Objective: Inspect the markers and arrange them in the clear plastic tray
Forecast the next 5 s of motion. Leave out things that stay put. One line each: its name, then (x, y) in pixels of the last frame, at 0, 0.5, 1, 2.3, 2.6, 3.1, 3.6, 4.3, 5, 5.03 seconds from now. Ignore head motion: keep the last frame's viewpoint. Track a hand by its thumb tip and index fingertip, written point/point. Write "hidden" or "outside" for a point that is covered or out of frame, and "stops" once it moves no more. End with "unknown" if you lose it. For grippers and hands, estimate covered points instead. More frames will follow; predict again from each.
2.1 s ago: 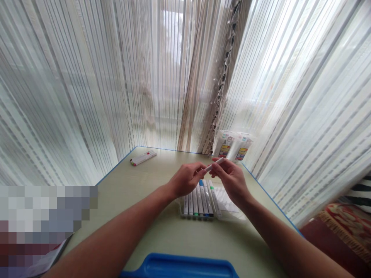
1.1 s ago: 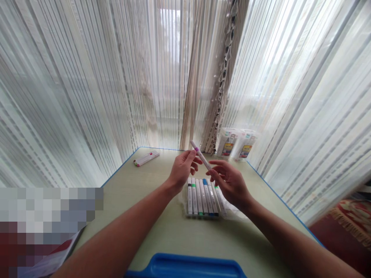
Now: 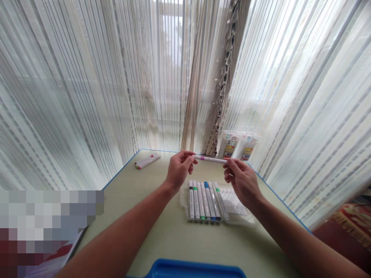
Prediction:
left hand: (196, 158)/(196, 156) (204, 162)/(200, 163) (199, 158)/(203, 159) (200, 162)/(202, 159) (202, 163)/(200, 162) (202, 162)/(200, 161) (201, 161)/(198, 159) (201, 161)/(198, 158) (198, 159)/(198, 155) (198, 159)/(198, 155)
right hand: (228, 159)/(225, 162) (228, 159)/(225, 162) (231, 158)/(227, 160) (230, 158)/(226, 161) (228, 160)/(224, 162) (223, 164)/(221, 159) (222, 166)/(221, 160) (222, 165)/(221, 161) (226, 162)/(224, 159) (226, 162)/(224, 159)

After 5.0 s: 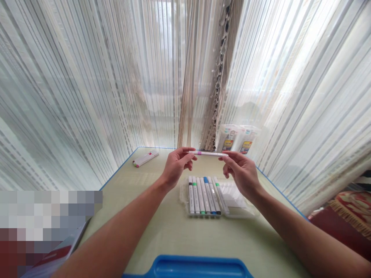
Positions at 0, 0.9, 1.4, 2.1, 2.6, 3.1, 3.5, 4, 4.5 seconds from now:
left hand: (195, 155)/(196, 151) (193, 154)/(194, 150) (193, 154)/(195, 150) (195, 155)/(196, 153) (198, 158)/(193, 158) (195, 154)/(194, 154) stops

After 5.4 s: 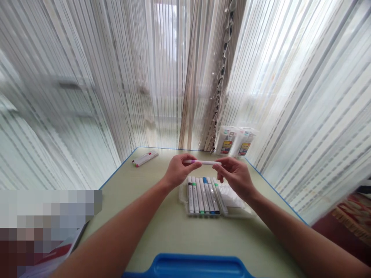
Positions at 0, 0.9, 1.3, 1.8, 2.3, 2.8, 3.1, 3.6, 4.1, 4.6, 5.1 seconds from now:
left hand: (203, 165)/(198, 163) (207, 171)/(203, 169) (203, 165)/(199, 164) (196, 158)/(198, 157) (194, 156)/(197, 156) (198, 159)/(195, 159) (198, 158)/(193, 159) (196, 157)/(193, 159) (197, 157)/(194, 160) (193, 155)/(195, 155) (191, 153)/(195, 153)
right hand: (214, 166)/(214, 164) (211, 171)/(210, 167) (217, 163)/(210, 159) (224, 156)/(219, 156) (224, 156)/(219, 157) (221, 158)/(217, 158) (218, 163)/(215, 156) (218, 163)/(215, 156) (219, 161)/(216, 157) (222, 157)/(216, 160) (220, 160)/(217, 157)

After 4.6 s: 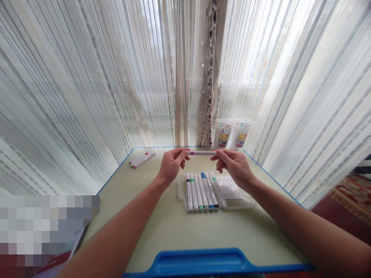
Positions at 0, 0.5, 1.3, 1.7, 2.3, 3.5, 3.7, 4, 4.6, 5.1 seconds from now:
white marker with purple band: (201, 153) (201, 152) (208, 166) (209, 167) (205, 161) (184, 152) (184, 152) (183, 154) (191, 157) (196, 158)
left hand: (188, 152)/(191, 151) (186, 150)/(190, 150) (211, 172)/(213, 163) (212, 173)/(214, 165) (207, 162)/(208, 156) (180, 150)/(182, 149) (180, 150)/(182, 150) (181, 150)/(183, 150) (184, 150)/(185, 151) (189, 148)/(185, 148)
right hand: (217, 151)/(212, 154) (215, 154)/(213, 151) (208, 165)/(207, 164) (208, 166)/(207, 166) (206, 168)/(206, 167) (209, 167)/(205, 161) (209, 167)/(205, 162) (209, 167)/(205, 162) (208, 168)/(204, 163) (206, 170)/(204, 164)

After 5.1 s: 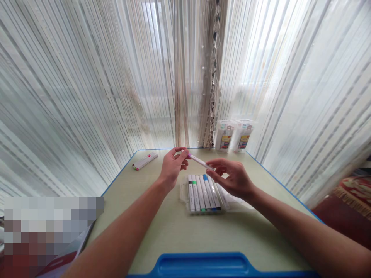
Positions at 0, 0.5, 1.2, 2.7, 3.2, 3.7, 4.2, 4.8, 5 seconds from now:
white marker with purple band: (198, 161) (198, 159) (196, 158) (211, 171) (227, 183) (228, 192) (228, 190) (229, 194) (228, 194)
left hand: (190, 151)/(187, 150) (188, 152)/(186, 147) (189, 150)/(186, 146) (210, 162)/(207, 155) (217, 181)/(219, 182) (227, 201)/(236, 198) (231, 211)/(239, 204) (233, 216)/(238, 209) (235, 217)/(238, 208)
right hand: (208, 173)/(206, 166) (208, 171)/(207, 164) (207, 171)/(206, 168) (208, 172)/(204, 153) (219, 171)/(218, 166) (219, 179)/(218, 173) (219, 180)/(218, 176) stops

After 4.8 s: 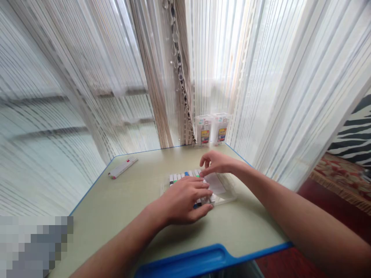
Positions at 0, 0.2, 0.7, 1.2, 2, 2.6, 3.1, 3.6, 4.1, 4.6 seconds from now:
right hand: (199, 177)/(201, 169) (200, 178)/(200, 170) (201, 180)/(199, 171) (201, 182)/(199, 172) (200, 177)/(197, 171) (205, 172)/(197, 172) (203, 177)/(199, 170) (201, 178)/(200, 172) (199, 174)/(200, 170) (201, 153)/(205, 158)

